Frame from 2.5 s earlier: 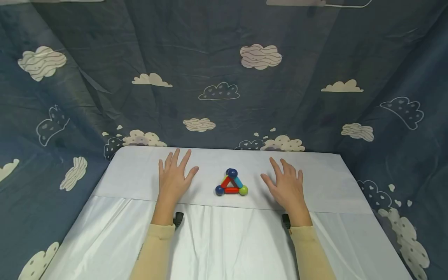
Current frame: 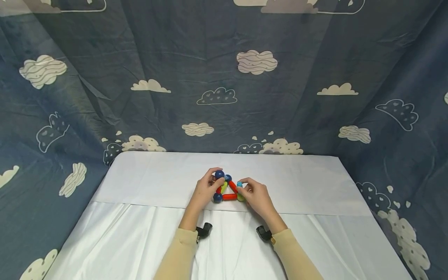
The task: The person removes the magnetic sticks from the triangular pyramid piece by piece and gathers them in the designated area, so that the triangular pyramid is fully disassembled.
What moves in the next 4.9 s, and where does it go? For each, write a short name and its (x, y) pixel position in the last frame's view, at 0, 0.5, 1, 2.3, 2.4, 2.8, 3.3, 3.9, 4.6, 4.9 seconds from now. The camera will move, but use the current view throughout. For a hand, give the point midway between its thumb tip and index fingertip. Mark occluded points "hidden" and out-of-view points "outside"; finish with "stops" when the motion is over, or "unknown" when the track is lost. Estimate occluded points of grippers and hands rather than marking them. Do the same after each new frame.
dark blue magnetic ball: (219, 175) (206, 175) (200, 180) (205, 184) (207, 184) (210, 185) (214, 189) (214, 190) stops
red magnetic stick: (218, 190) (212, 187) (208, 189) (212, 191) (215, 192) (218, 193) (224, 196) stops
light blue magnetic stick: hidden (215, 177) (211, 180) (215, 181) (217, 182) (221, 183) stops
left hand: (230, 174) (216, 172) (209, 177) (212, 180) (214, 181) (220, 184) (227, 190) (227, 191) stops
right hand: (244, 185) (250, 186) (256, 191) (259, 188) (258, 185) (244, 178) (235, 179) stops

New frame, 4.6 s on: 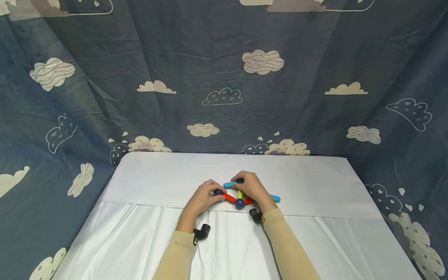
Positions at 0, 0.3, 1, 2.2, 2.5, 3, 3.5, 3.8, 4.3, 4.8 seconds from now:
magnetic stick-and-ball pyramid structure: (242, 198) (242, 197) (245, 191) (248, 186) stops
dark blue magnetic ball: (218, 192) (218, 194) (219, 192) (219, 192) (219, 192) (216, 190) (210, 182) (197, 173) (171, 164) (165, 168)
left hand: (232, 194) (233, 195) (234, 194) (231, 192) (229, 192) (226, 189) (219, 180) (205, 173) (179, 164) (171, 168)
right hand: (238, 183) (238, 181) (248, 183) (240, 197) stops

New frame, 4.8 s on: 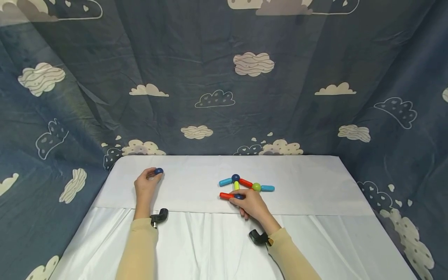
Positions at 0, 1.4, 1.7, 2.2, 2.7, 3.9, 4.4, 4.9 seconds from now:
red magnetic stick: (226, 196) (226, 195) (226, 195) (227, 195) (226, 196) (216, 185) (202, 161) (199, 166)
left hand: (166, 171) (167, 155) (202, 165) (231, 190) (233, 194) (224, 182) (208, 160) (204, 164)

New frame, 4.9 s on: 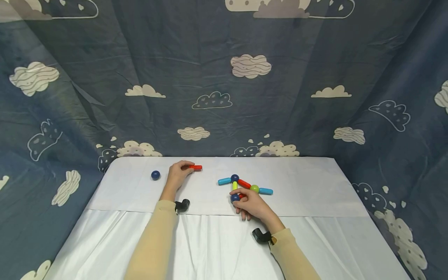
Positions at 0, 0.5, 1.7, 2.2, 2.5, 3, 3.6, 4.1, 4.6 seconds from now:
magnetic stick-and-ball pyramid structure: (243, 187) (242, 187) (239, 191) (237, 194) (237, 195) (239, 202) (242, 209) stops
light blue magnetic stick: (224, 181) (224, 181) (220, 186) (218, 190) (218, 190) (222, 192) stops
dark blue magnetic ball: (234, 178) (235, 178) (230, 182) (227, 186) (228, 187) (232, 190) (235, 194) stops
left hand: (201, 166) (201, 167) (220, 183) (224, 189) (224, 190) (227, 191) stops
right hand: (238, 198) (238, 198) (235, 203) (234, 208) (235, 209) (244, 186) (244, 192) (242, 194) (242, 195)

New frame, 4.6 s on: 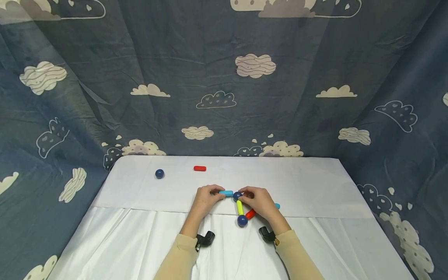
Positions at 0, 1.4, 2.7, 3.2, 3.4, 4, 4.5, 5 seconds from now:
light blue magnetic stick: (226, 193) (203, 167) (200, 172) stops
left hand: (231, 192) (206, 167) (204, 169) (220, 178) (229, 187) (240, 195) stops

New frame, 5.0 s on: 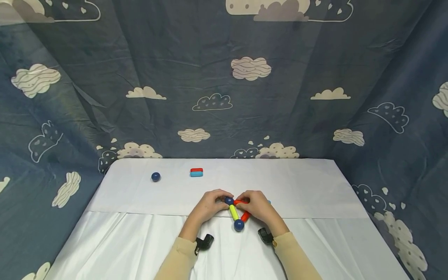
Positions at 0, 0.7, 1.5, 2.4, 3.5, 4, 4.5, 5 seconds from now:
magnetic stick-and-ball pyramid structure: (240, 213) (243, 209) (243, 197) (246, 188) stops
dark blue magnetic ball: (229, 201) (224, 198) (219, 195) (220, 197) (217, 195) (200, 181) (170, 171) (145, 171)
left hand: (238, 200) (233, 197) (231, 194) (230, 196) (226, 193) (209, 180) (177, 170) (152, 170)
right hand: (242, 202) (248, 196) (250, 186) (242, 199) stops

